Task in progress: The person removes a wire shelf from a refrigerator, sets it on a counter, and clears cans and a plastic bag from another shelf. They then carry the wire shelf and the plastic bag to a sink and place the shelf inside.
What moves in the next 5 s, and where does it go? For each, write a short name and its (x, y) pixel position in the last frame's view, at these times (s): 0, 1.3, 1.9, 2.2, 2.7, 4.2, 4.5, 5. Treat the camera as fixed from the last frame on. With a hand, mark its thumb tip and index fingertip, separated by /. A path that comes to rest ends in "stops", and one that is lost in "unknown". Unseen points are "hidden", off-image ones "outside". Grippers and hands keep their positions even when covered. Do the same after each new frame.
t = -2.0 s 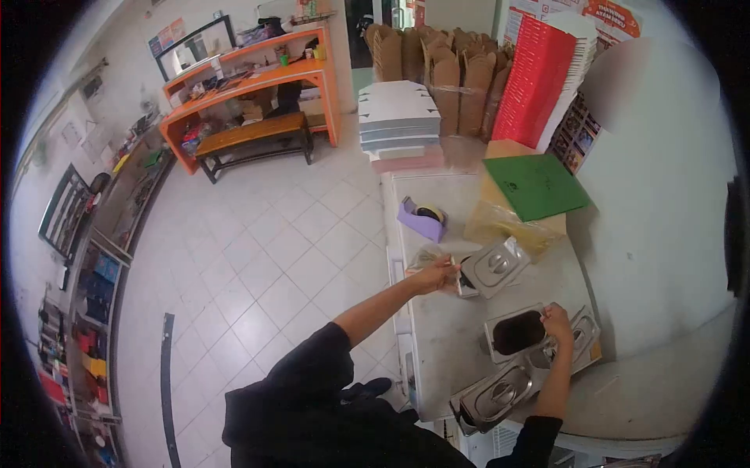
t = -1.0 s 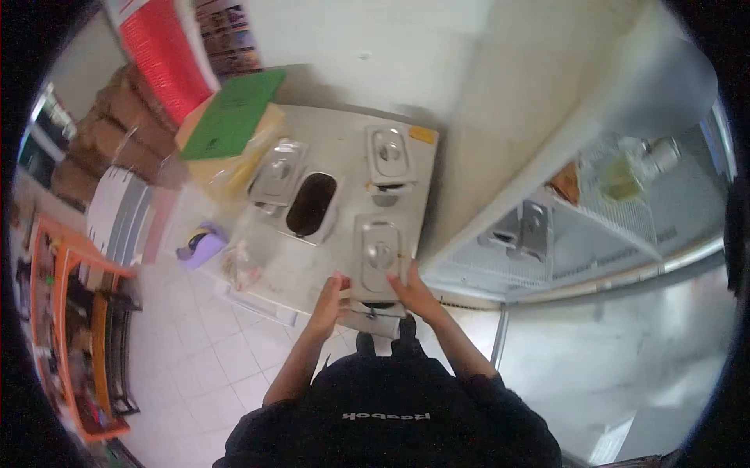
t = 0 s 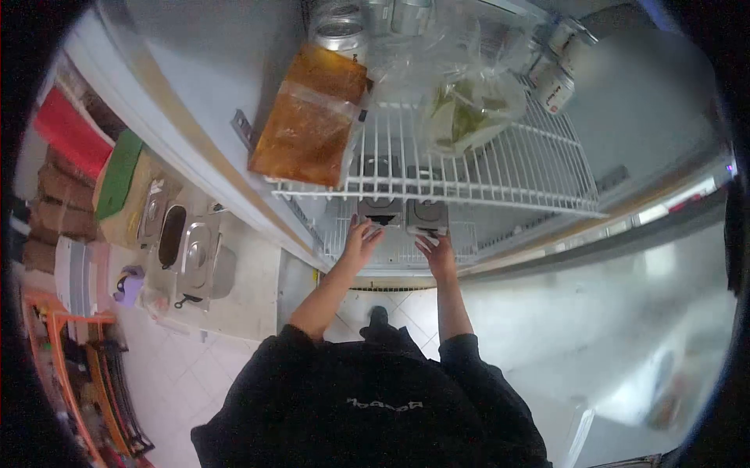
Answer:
lidded steel food pan: (376, 201) (237, 371) (144, 348) (140, 323) (140, 307) (154, 285) stops
lidded steel food pan with black ladle: (427, 211) (366, 327) (243, 295) (243, 287) (238, 274) stops
left hand: (367, 223)/(361, 217) (244, 387)/(243, 360) (165, 368)/(160, 353) (167, 344)/(160, 333) (161, 326)/(155, 316) (366, 262)/(364, 256) (366, 262)/(363, 256) (357, 259)/(356, 260)
right hand: (439, 236)/(437, 225) (400, 367)/(404, 342) (254, 343)/(267, 318) (245, 332)/(261, 309) (232, 329)/(256, 301) (459, 257)/(457, 250) stops

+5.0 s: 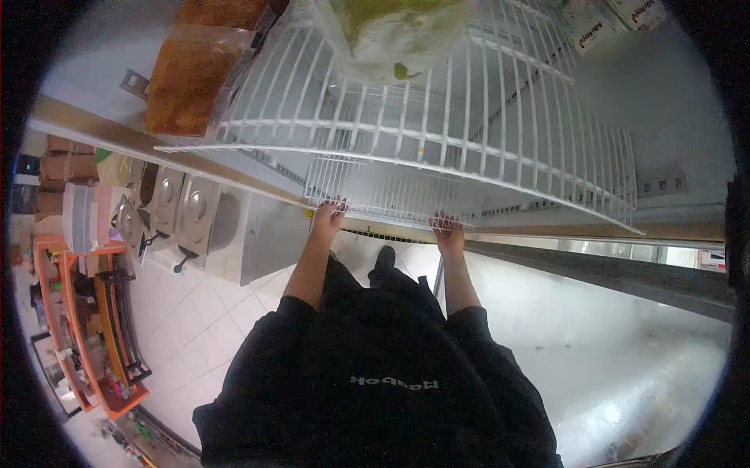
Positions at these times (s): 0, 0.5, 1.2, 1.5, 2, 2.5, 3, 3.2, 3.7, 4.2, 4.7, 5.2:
white wire shelf: (389, 187) (393, 181) (398, 175) (400, 173) (402, 169) (401, 166) (399, 166) (396, 173) (387, 187) (381, 181) (382, 179) (383, 175)
left hand: (335, 203)/(334, 203) (334, 209)/(331, 202) (305, 187)/(310, 187) (305, 187)/(309, 190) (307, 184)/(310, 192) (305, 190)/(309, 194) (307, 191)/(313, 193) (311, 200)/(320, 201) (296, 213)/(307, 217) (295, 213)/(308, 216) (299, 218)/(309, 220) (295, 225)/(307, 227)
right hand: (455, 218)/(449, 214) (453, 220)/(451, 211) (478, 217)/(472, 214) (479, 216)/(473, 212) (477, 217)/(475, 216) (477, 219)/(472, 218) (459, 221)/(475, 220) (440, 212)/(449, 194) (447, 209)/(448, 193) (448, 191)/(453, 179) (457, 175)/(461, 167) (452, 167)/(457, 161)

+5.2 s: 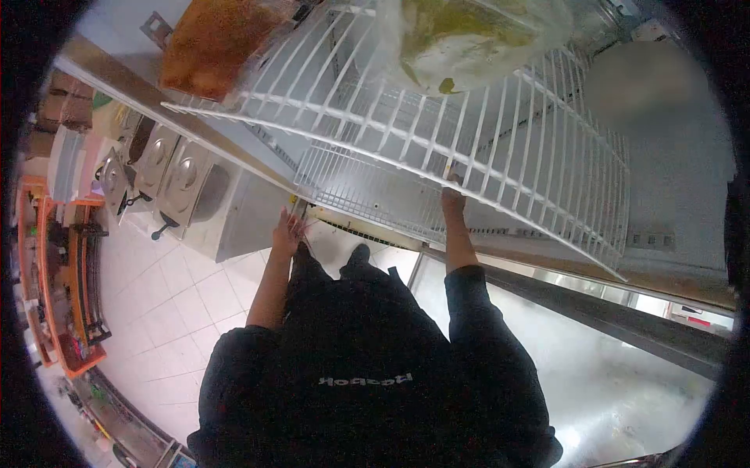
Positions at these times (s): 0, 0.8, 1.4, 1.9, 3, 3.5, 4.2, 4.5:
white wire shelf: (379, 175) (390, 177) (392, 170) (392, 167) (396, 170) (392, 167) (385, 178) (384, 160)
left hand: (281, 210)/(291, 213) (300, 215)/(308, 218) (294, 222)/(304, 224) (272, 208)/(239, 215) (187, 102)/(141, 118) (186, 103)/(140, 118) (191, 109)/(153, 115) (192, 101)/(147, 113)
right hand: (446, 180)/(452, 175) (473, 203)/(473, 186) (471, 204)/(471, 180) (472, 203)/(476, 182) (469, 200)/(475, 178) (471, 208)/(476, 181) (330, 123)/(327, 124) (309, 139)/(305, 138)

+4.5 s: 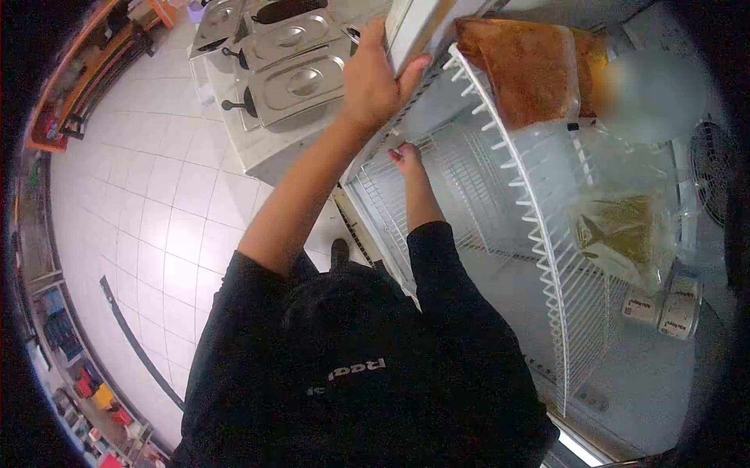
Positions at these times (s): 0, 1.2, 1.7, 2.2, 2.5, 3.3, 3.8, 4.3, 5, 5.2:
white wire shelf: (439, 208) (444, 209) (446, 206) (439, 207) (439, 204) (420, 201) (432, 215) stops
left hand: (432, 62)/(387, 19) (430, 63)/(388, 20) (428, 64)/(390, 23) (427, 70)/(395, 25) (426, 71)/(396, 25) (425, 72)/(391, 29) (420, 62)/(383, 25) (410, 58)/(375, 23) (416, 66)/(379, 26) (416, 63)/(378, 24)
right hand: (400, 142)/(397, 139) (382, 147)/(407, 141) (401, 148)/(414, 146) (415, 154)/(420, 159) (427, 142)/(432, 148) (464, 167)/(469, 166) (487, 223)/(490, 227) (487, 241)/(493, 248) (490, 236)/(493, 240) (490, 235)/(492, 241)

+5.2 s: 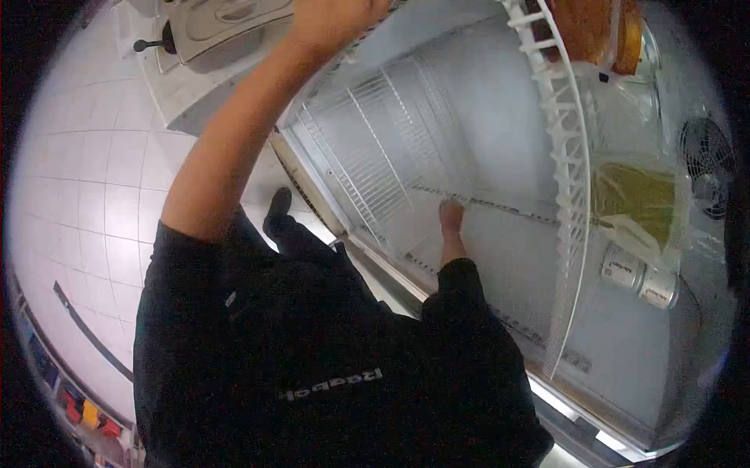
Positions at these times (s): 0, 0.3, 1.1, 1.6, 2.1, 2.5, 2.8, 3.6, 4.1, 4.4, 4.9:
left hand: outside outside outside outside outside (328, 75)/(296, 50) (316, 139)/(317, 129) (306, 94)/(312, 98) (316, 97)/(315, 103) (312, 95)/(309, 101) (317, 94)/(318, 100)
right hand: (451, 179)/(453, 185) (447, 174)/(450, 180) (427, 248)/(444, 222) (430, 230)/(444, 217) (429, 218)/(442, 211) (392, 231)/(380, 233) (403, 248)/(397, 240) (405, 251)/(399, 244) (405, 256)/(400, 245) (412, 258)/(404, 249) (410, 255)/(405, 250)

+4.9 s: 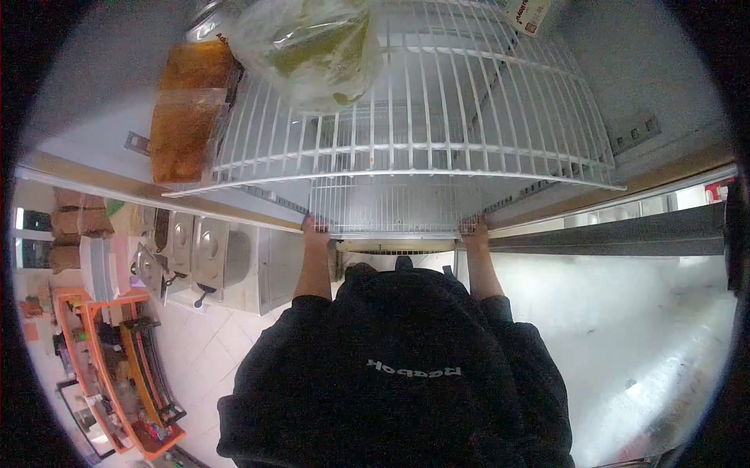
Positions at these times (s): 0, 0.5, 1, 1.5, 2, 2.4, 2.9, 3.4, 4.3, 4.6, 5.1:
white wire shelf: (391, 195) (395, 191) (391, 197) (390, 194) (383, 189) (386, 186) (378, 186) stops
clear plastic bag of green food: (311, 53) (311, 53) (311, 53) (311, 53) (311, 53) (311, 53) (311, 53) (306, 29) (200, 315) (227, 311) (335, 323)
left hand: (308, 211)/(313, 213) (309, 209)/(314, 213) (309, 210)/(313, 209) (318, 216)/(322, 215) (417, 274)/(418, 262) (399, 408)/(398, 400) (351, 442)/(356, 428) (273, 376)/(274, 363) (208, 363)/(141, 317) (237, 355)/(160, 295) (346, 380)/(296, 285)
right hand: (483, 213)/(477, 214) (483, 210)/(478, 212) (480, 209)/(477, 212) (476, 211)/(472, 209) (440, 166)/(442, 163) (457, 171)/(464, 169) (276, 285)/(265, 279) (210, 84)/outside (206, 348)/(161, 298) (230, 344)/(195, 295) (333, 369)/(358, 334)

